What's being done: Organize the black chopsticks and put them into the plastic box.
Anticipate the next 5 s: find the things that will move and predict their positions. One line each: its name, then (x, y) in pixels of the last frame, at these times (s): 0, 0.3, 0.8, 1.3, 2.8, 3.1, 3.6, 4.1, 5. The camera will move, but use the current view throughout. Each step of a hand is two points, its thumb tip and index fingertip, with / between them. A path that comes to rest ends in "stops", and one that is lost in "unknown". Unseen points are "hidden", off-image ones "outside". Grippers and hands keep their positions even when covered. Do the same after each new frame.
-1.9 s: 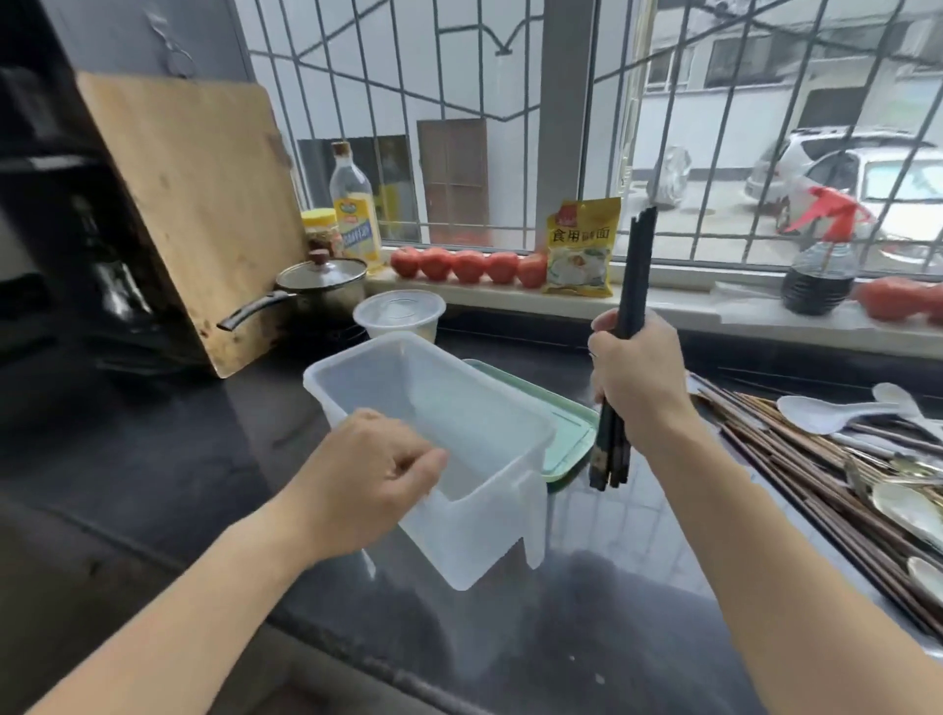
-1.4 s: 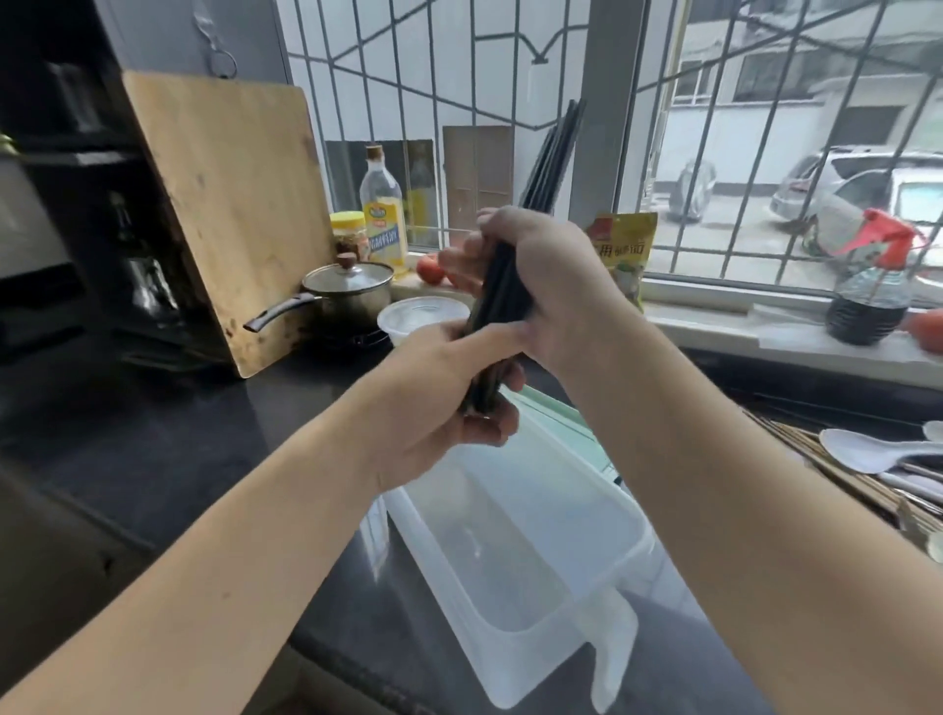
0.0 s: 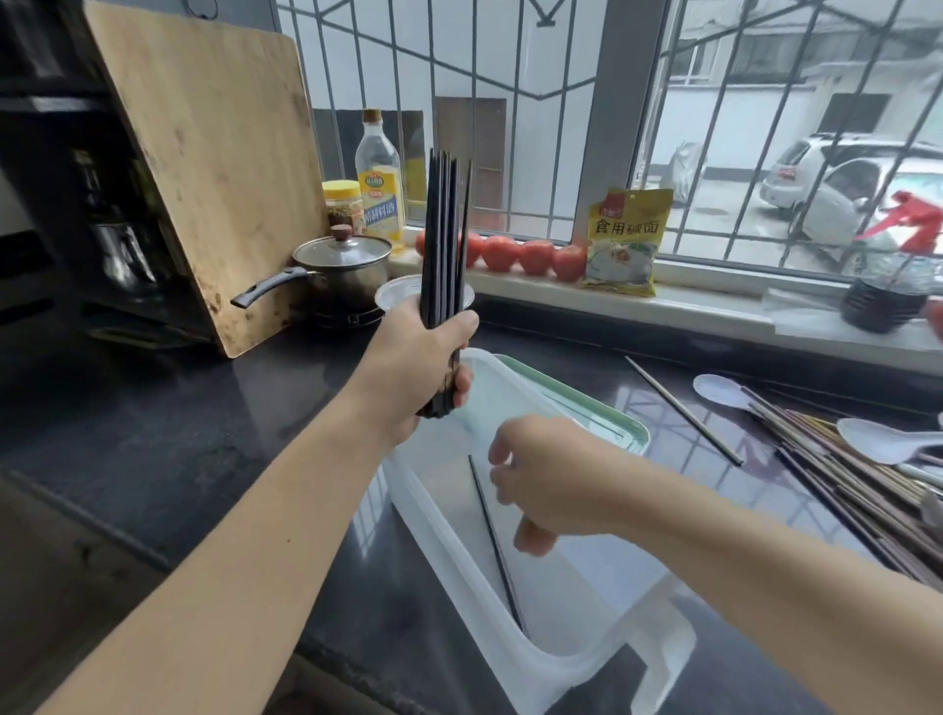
bundle of black chopsticks: (443, 284) (509, 280) (441, 254) (449, 277) (283, 350) (282, 421) (271, 422) (303, 427) (291, 418)
black chopstick: hidden (539, 269) (569, 298) (497, 543) (497, 543) hidden hidden hidden hidden
black chopstick: hidden hidden hidden (468, 282) (501, 544) hidden hidden hidden hidden
black chopstick: hidden hidden hidden hidden hidden hidden (319, 324) (483, 486) hidden
left hand: (473, 318)/(462, 321) (519, 344)/(503, 338) (469, 307)/(459, 312) (477, 316)/(471, 315) (315, 366)/(305, 385) (324, 443)/(315, 453) (307, 437)/(308, 453) (325, 446)/(327, 456) (332, 446)/(328, 453)
right hand: (512, 484)/(509, 486) (529, 295)/(517, 313) (559, 285)/(559, 319) (499, 480)/(505, 496) (510, 357)/(489, 372) (386, 330)/(403, 352) (308, 291)/(320, 318) (473, 472)/(493, 489) (357, 285)/(352, 312)

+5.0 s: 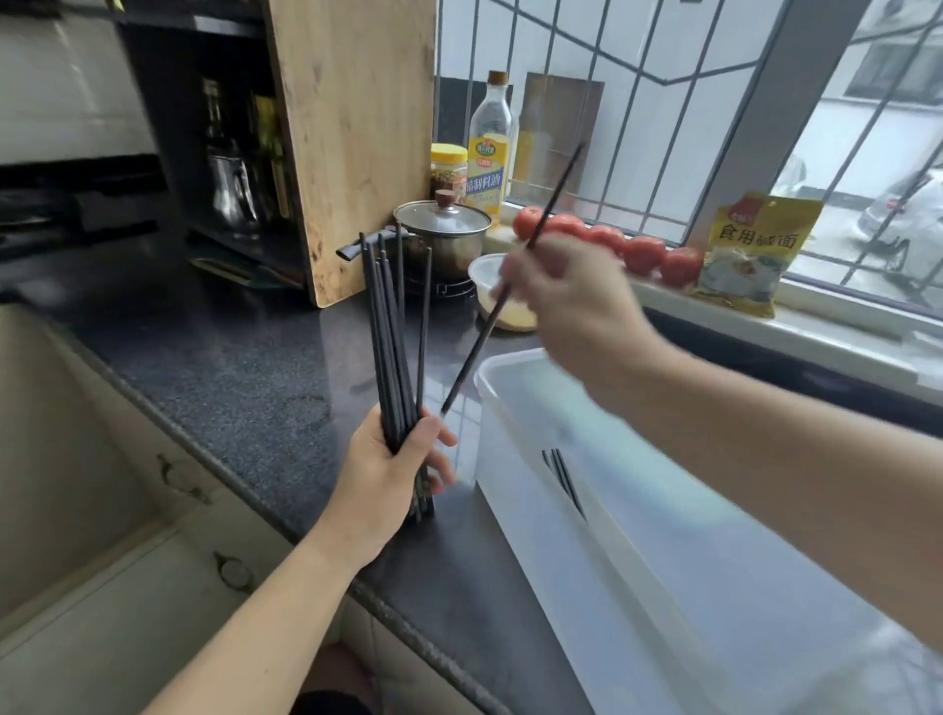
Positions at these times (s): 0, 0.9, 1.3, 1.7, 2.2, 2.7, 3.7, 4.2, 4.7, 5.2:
bundle of black chopsticks: (399, 380) (407, 393) (411, 384) (406, 375) (415, 369) (420, 384) (423, 384) (422, 384) (421, 391) (451, 387)
black chopstick: hidden (438, 395) (460, 397) (651, 184) (618, 522) hidden hidden hidden hidden hidden
black chopstick: hidden hidden hidden hidden hidden (459, 382) (469, 388) (479, 392) (480, 391) (630, 481)
left hand: (436, 418)/(429, 424) (433, 425)/(431, 423) (449, 443)/(448, 433) (447, 434)/(446, 440) (439, 418)/(433, 432) (455, 440)/(464, 445) (454, 441)/(469, 436) (456, 441)/(459, 435) (455, 448)/(475, 443) (473, 445)/(459, 460)
right hand: (507, 254)/(495, 282) (607, 475)/(610, 482) (477, 372)/(474, 357) (686, 110)/(655, 156) (583, 476)/(618, 497) (520, 369)/(516, 386) unknown

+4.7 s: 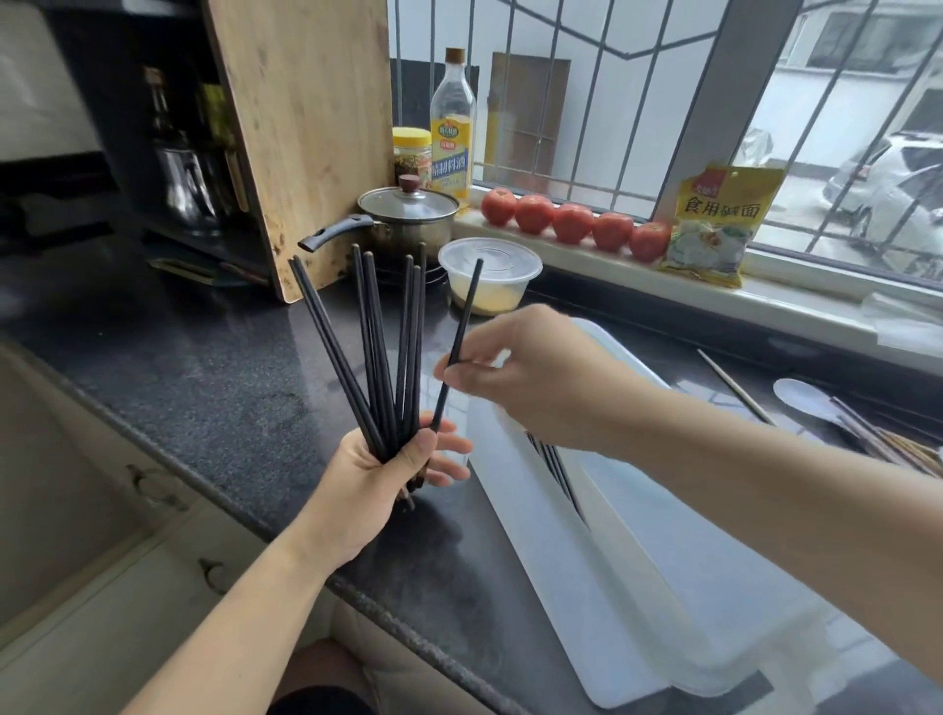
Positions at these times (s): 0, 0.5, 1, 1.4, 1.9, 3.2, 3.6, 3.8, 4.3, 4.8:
bundle of black chopsticks: (389, 380) (420, 374) (414, 368) (388, 368) (416, 391) (385, 369) (392, 368) (397, 372) (381, 362) (387, 363)
black chopstick: (448, 376) (601, 456) (579, 486) hidden hidden hidden hidden hidden hidden hidden
black chopstick: hidden hidden hidden hidden hidden hidden (425, 367) (428, 372) (648, 169) (576, 500)
left hand: (427, 435)/(448, 429) (446, 431)/(433, 447) (433, 413)/(420, 424) (419, 413)/(420, 435) (442, 429)/(457, 435) (414, 417)/(422, 426) (421, 414)/(435, 425) (423, 422)/(437, 430) (407, 411)/(415, 423) (413, 413)/(416, 416)
right hand: (447, 363)/(462, 387) (590, 397)/(603, 426) (576, 464)/(596, 480) (533, 333)/(514, 347) (440, 374)/(472, 399) (506, 333)/(492, 350) (425, 377)/(441, 376) (438, 363)/(435, 378) (668, 107)/(651, 142) (572, 467)/(606, 490)

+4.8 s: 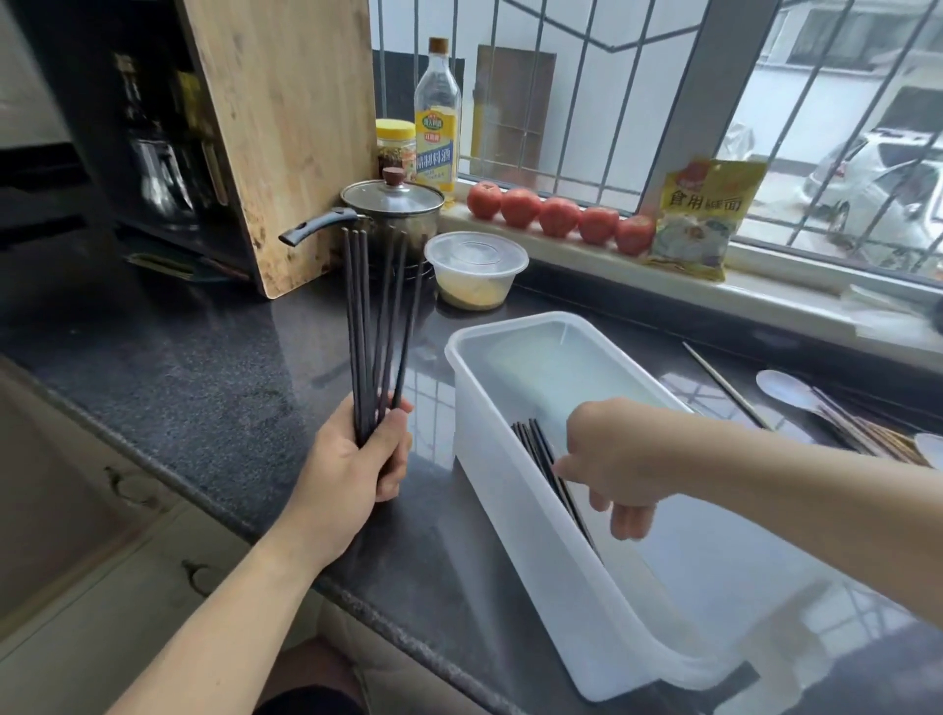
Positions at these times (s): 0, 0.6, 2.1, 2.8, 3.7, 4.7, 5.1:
bundle of black chopsticks: (371, 358) (370, 366) (370, 368) (352, 361) (364, 364) (376, 369) (378, 366)
black chopstick: hidden hidden (398, 356) (605, 162) hidden hidden hidden
black chopstick: hidden hidden hidden hidden (399, 352) (600, 395) hidden
left hand: (399, 409)/(402, 412) (396, 409)/(419, 408) (406, 409)/(426, 398) (389, 403)/(412, 385) (395, 407)/(408, 408) (395, 405)/(423, 403) (402, 405)/(423, 405)
right hand: (559, 461)/(593, 484) (402, 364)/(408, 383) (428, 327)/(422, 317) (596, 136)/(583, 165) (557, 357)/(545, 377) (580, 342)/(586, 366) (577, 440)/(576, 437)

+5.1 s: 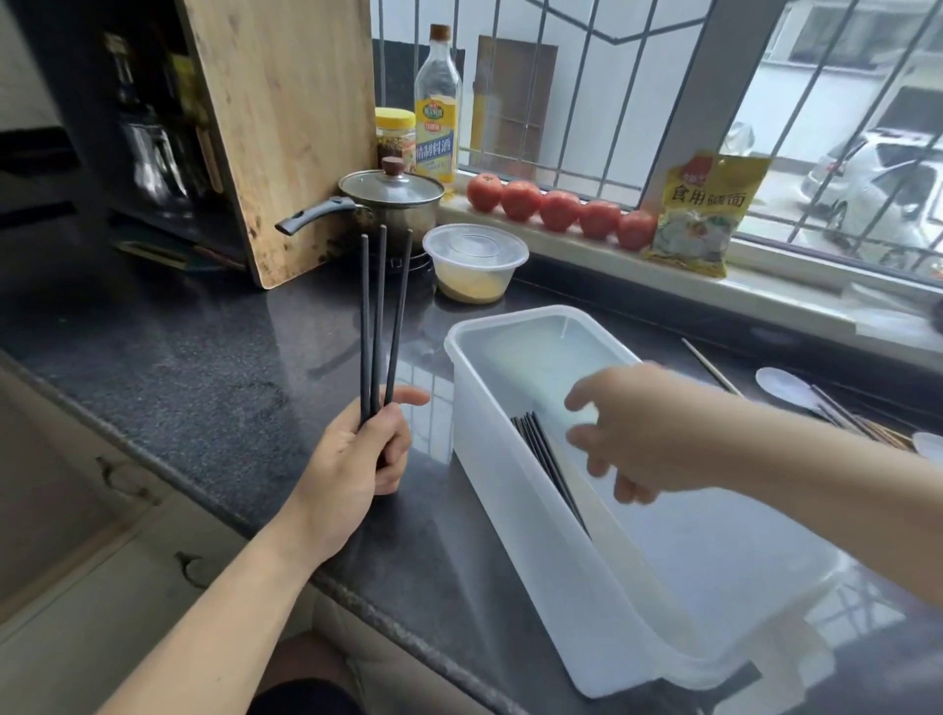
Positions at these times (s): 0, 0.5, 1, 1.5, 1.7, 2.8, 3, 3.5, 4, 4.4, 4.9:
bundle of black chopsticks: (376, 358) (409, 389) (389, 366) (393, 364) (392, 364) hidden hidden hidden hidden hidden hidden
black chopstick: (395, 354) (437, 373) (506, 279) (590, 481) hidden hidden hidden hidden hidden hidden hidden
black chopstick: hidden hidden hidden (415, 356) (418, 360) (614, 448) (568, 479) hidden hidden hidden hidden
black chopstick: hidden hidden hidden (379, 364) (374, 364) (380, 365) (384, 370) (458, 275) (657, 438) hidden hidden
left hand: (400, 398)/(422, 398) (416, 421)/(449, 412) (406, 405)/(440, 400) (400, 394)/(416, 414) (393, 400)/(406, 425) (383, 386)/(410, 420) (383, 405)/(402, 422) (470, 286)/(486, 316) (512, 346)/(525, 347) (509, 370)/(505, 365) outside
right hand: (577, 435)/(575, 432) (432, 365)/(424, 391) (507, 249)/(490, 287) (556, 415)/(589, 447) (551, 412)/(593, 449) (582, 363)/(614, 401) (554, 438)/(589, 470) (540, 272)/(526, 293) (635, 385)/(660, 422) (595, 414)/(615, 447) outside

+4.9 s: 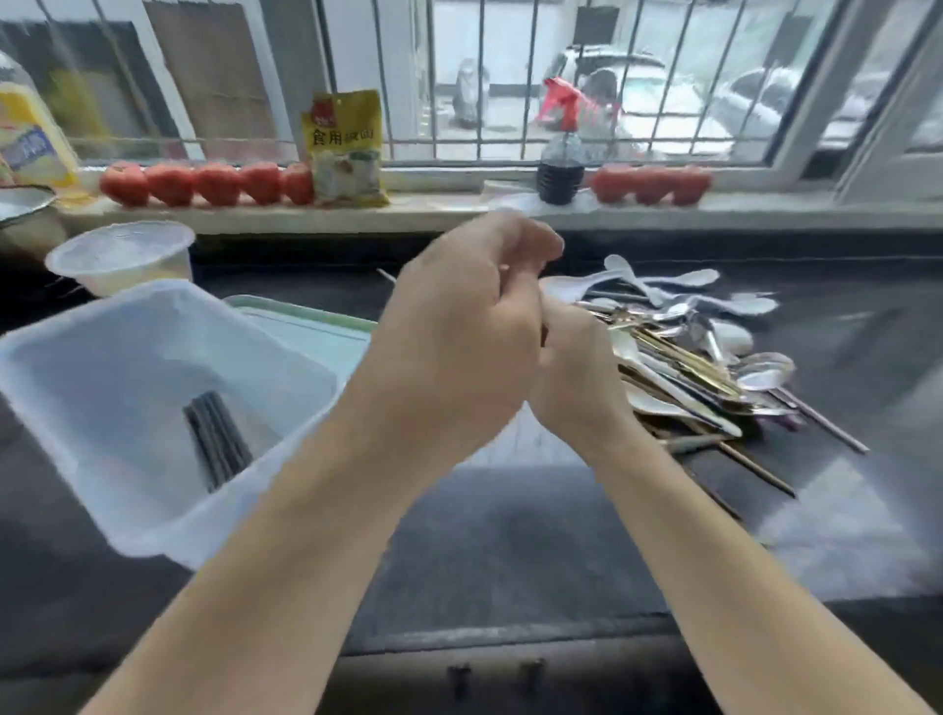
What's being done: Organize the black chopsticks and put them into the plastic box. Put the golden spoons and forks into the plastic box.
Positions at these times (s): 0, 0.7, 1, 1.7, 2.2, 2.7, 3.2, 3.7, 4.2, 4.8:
golden flower-shaped spoon: hidden hidden hidden (660, 325) (507, 344) (522, 342) (521, 343) (534, 341) (416, 211) outside
golden flower-shaped spoon: hidden hidden hidden hidden (666, 305) (666, 305) (674, 316) (649, 267) (521, 127) (91, 407)
left hand: (523, 258)/(569, 241) (533, 390)/(566, 383) (538, 386)/(569, 379) (548, 375)/(577, 374) (521, 353)/(542, 365) (534, 349)/(558, 372) (534, 351)/(557, 373) (545, 349)/(565, 375) (430, 225)/(463, 271) outside
right hand: (511, 324)/(511, 346) (820, 413)/(798, 405) (723, 364)/(720, 362) (705, 312)/(696, 328) (616, 333)/(606, 336) (700, 343)/(696, 345) (707, 337)/(708, 327) (668, 301)/(652, 290) (514, 192)/(499, 195) (168, 417)/(184, 437)

